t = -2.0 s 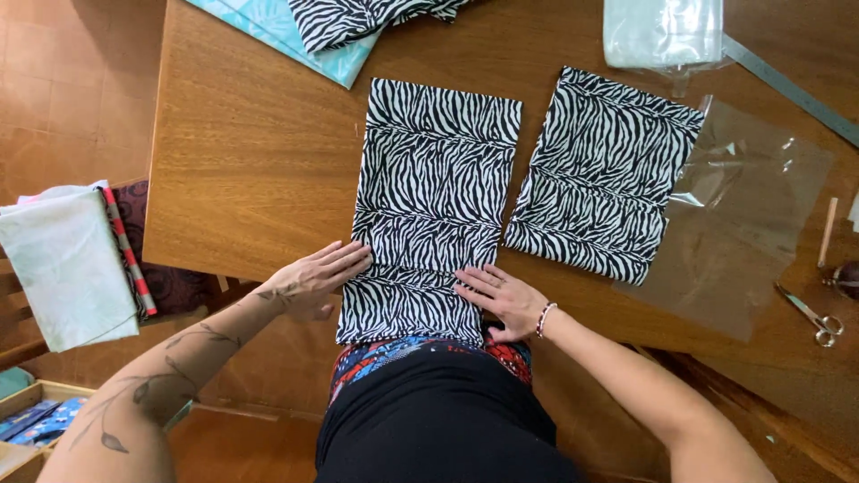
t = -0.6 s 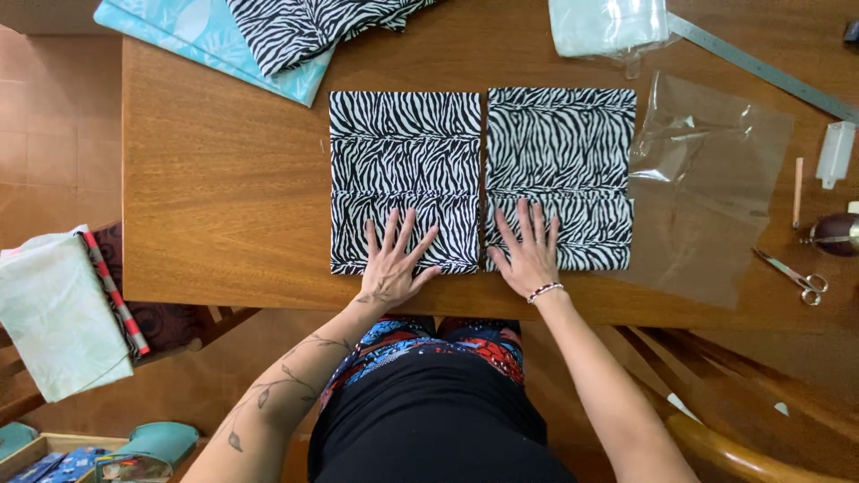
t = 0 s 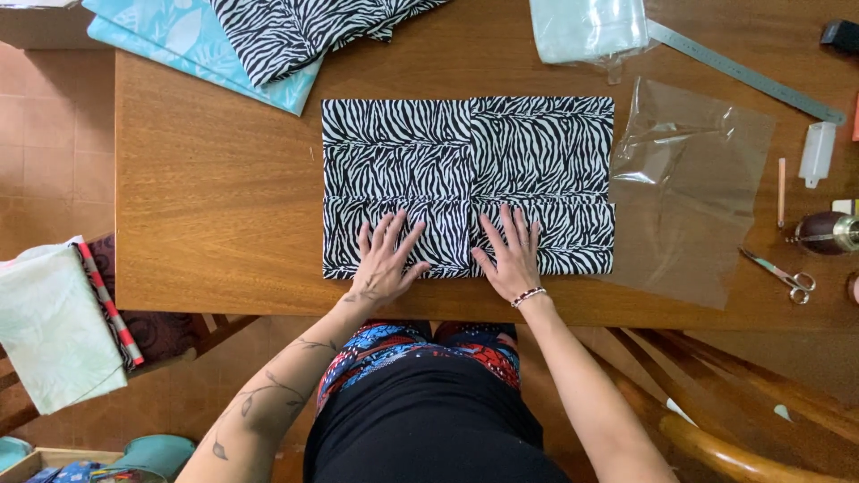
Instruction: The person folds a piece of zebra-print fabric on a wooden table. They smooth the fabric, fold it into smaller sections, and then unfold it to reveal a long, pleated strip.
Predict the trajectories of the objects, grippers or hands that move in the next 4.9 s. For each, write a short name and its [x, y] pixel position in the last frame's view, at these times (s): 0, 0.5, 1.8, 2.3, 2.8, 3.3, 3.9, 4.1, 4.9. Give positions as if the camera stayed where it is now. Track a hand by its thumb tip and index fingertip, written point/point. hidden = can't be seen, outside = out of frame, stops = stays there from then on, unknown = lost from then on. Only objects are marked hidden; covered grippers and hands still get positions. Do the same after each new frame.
left hand: [430, 263]/[424, 222] [405, 214]/[403, 199] [400, 216]/[398, 210] [402, 233]/[402, 208] [386, 251]/[374, 212] [388, 251]/[376, 212] [382, 210]/[370, 206] [383, 207]/[370, 205] [384, 252]/[379, 213]
right hand: [472, 248]/[480, 216] [433, 224]/[438, 203] [393, 264]/[404, 223] [397, 263]/[404, 221] [399, 258]/[404, 217] [491, 224]/[479, 211] [455, 245]/[450, 240] [455, 243]/[451, 239] [388, 271]/[389, 228]

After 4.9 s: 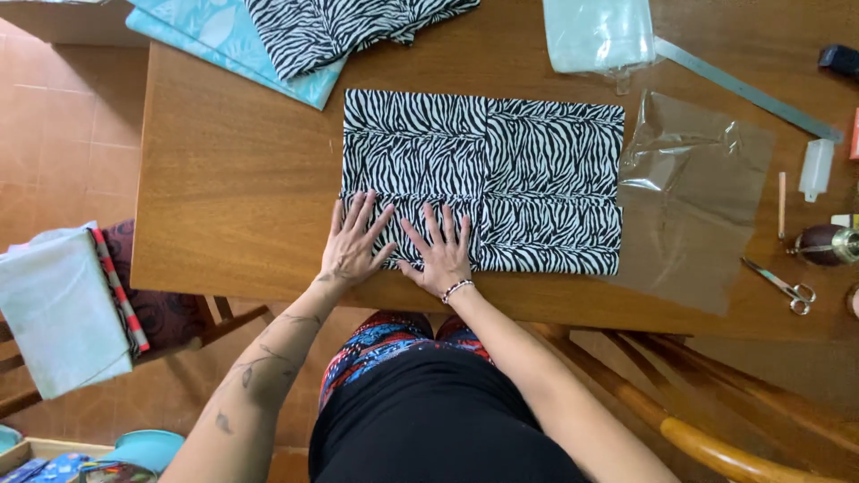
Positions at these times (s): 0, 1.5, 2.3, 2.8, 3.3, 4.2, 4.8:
zebra-print fabric piece: [412, 181] [396, 188] [528, 216] [525, 197] [532, 196] [524, 199] [531, 193]
left hand: [397, 242]/[392, 204] [449, 283]/[451, 312] [525, 152]/[509, 155] [491, 145]/[478, 146] [490, 160]/[469, 167] [470, 161]/[462, 160] [551, 137]/[537, 100]
right hand: [399, 262]/[401, 219] [438, 222]/[465, 186] [621, 185]/[626, 181] [583, 146]/[591, 155] [601, 152]/[605, 168] [587, 163]/[593, 169] [588, 162]/[609, 134]

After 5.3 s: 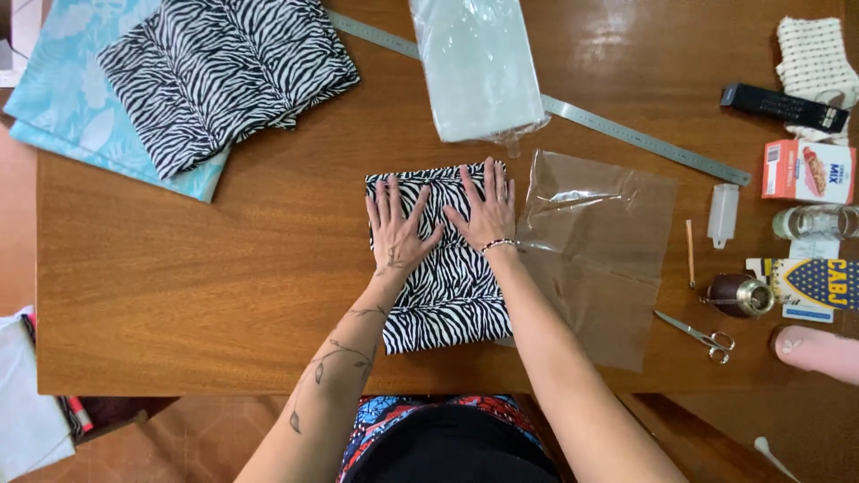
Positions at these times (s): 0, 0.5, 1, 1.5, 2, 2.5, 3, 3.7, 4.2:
zebra-print fabric piece: [440, 263] [446, 263] [447, 261] [462, 251] [622, 127] [605, 143] stops
zebra-print fabric piece: [436, 172] [436, 172] [439, 172] [460, 160] [652, 30] hidden hidden hidden hidden
long zebra-print fabric piece: [195, 85] [195, 85] [195, 85] [195, 85] [195, 85] [195, 85] [195, 85] [199, 83] [301, 90]
left hand: [444, 225]/[426, 185] [383, 260]/[370, 230] [405, 265]/[382, 238] [411, 227]/[395, 224] [568, 139]/[543, 126] [378, 147]/[362, 123] [318, 115]/[317, 108] [291, 109]/[280, 102] [220, 156]/[233, 139]
right hand: [444, 207]/[461, 166] [504, 218]/[510, 213] [496, 218]/[513, 218] [507, 222]/[522, 203] [666, 113]/[689, 98] [576, 153]/[590, 143] [442, 275]/[437, 272] [402, 303]/[398, 300] [377, 238]/[371, 238]

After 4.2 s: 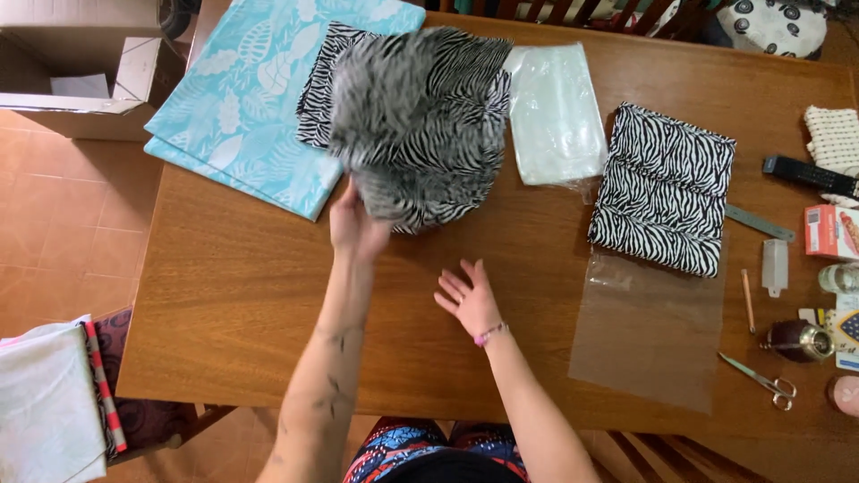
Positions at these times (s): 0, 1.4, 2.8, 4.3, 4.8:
long zebra-print fabric piece: [419, 127] [391, 330] [420, 295] [427, 300] [420, 296]
left hand: [355, 174]/[370, 161] [244, 344]/[225, 331] [293, 326]/[292, 325] [213, 325]/[177, 331] [213, 311]/[207, 299]
right hand: [480, 257]/[462, 260] [554, 309]/[567, 306] [446, 355]/[437, 359] [482, 351]/[496, 343] [425, 339]/[428, 337]

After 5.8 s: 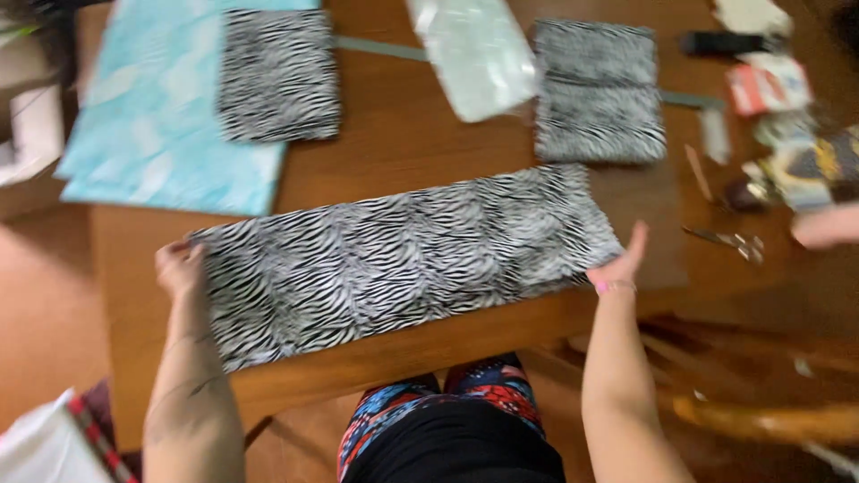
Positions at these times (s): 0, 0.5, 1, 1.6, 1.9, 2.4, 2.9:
long zebra-print fabric piece: [409, 262] [401, 272] [402, 243] [447, 234] [462, 256] [427, 304] [417, 306]
left hand: [202, 246]/[184, 243] [187, 233]/[177, 249] [112, 244]/[105, 233] [110, 303]/[86, 265] [122, 320]/[110, 307] [202, 277]/[194, 282] [267, 290]/[237, 275]
right hand: [645, 223]/[604, 218] [588, 169]/[584, 183] [635, 165]/[632, 168] [779, 159]/[768, 166] [790, 178]/[785, 186] [622, 184]/[621, 193] [589, 213]/[609, 205]

